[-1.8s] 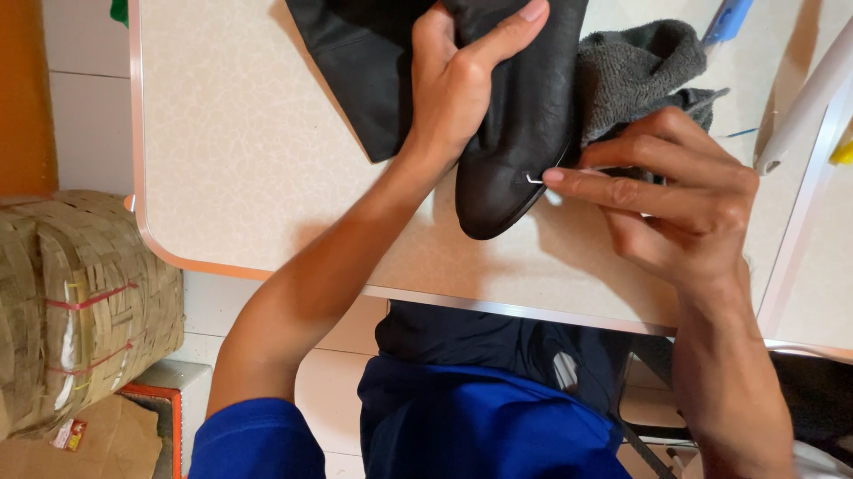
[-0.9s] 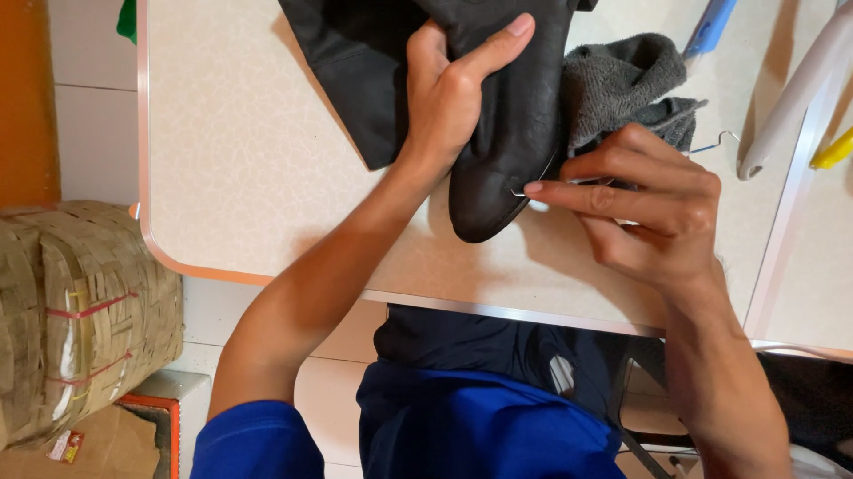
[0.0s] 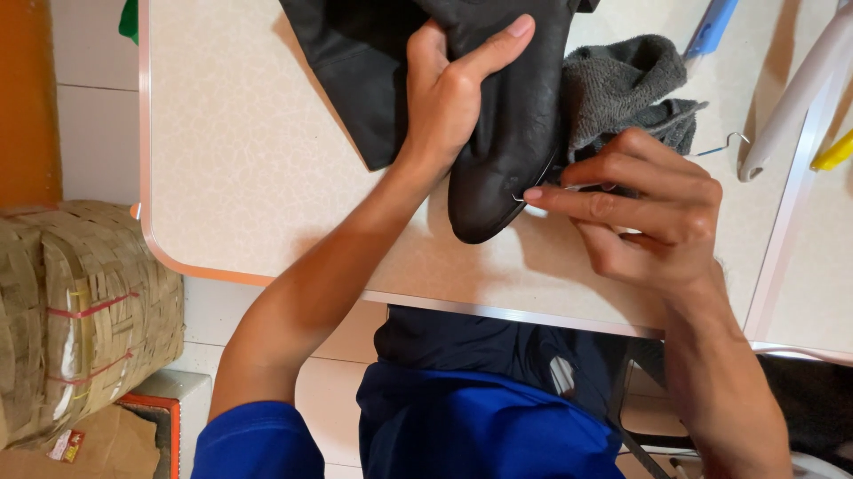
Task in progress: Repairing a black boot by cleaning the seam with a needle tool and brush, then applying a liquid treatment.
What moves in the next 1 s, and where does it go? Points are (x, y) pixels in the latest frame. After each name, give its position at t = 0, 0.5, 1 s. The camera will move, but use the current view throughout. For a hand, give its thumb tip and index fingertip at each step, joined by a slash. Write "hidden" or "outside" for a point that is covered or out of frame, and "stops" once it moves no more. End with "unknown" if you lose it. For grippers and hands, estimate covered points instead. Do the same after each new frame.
right hand: (581, 174)/(531, 197) (595, 185)/(534, 195) (578, 172)/(535, 193)

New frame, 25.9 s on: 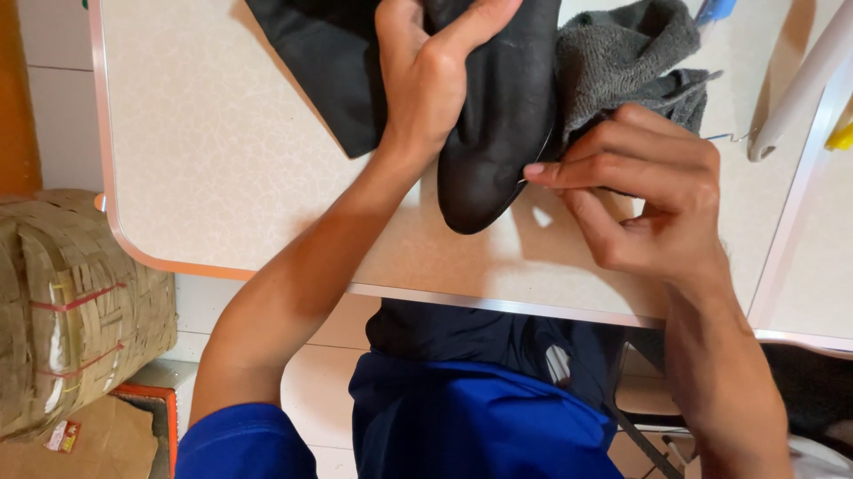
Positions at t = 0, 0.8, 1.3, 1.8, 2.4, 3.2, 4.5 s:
black leather boot: (503, 77) (480, 42) (494, 53) (497, 60) (480, 46) (489, 63) (478, 61)
thin wire needle tool: (629, 161) (652, 150) (585, 193) (582, 201) (635, 138) (603, 168) (594, 175)
gray terry cloth: (629, 73) (629, 73) (609, 111) (617, 117) (629, 95) stops
left hand: outside outside outside outside outside (474, 10)/(474, 14) outside/(545, 30)
right hand: (571, 152)/(530, 182) (539, 133)/(595, 115) (505, 192)/(521, 193) (509, 200)/(523, 204) (613, 151)/(583, 139) (562, 167)/(522, 175) (535, 161)/(512, 180)

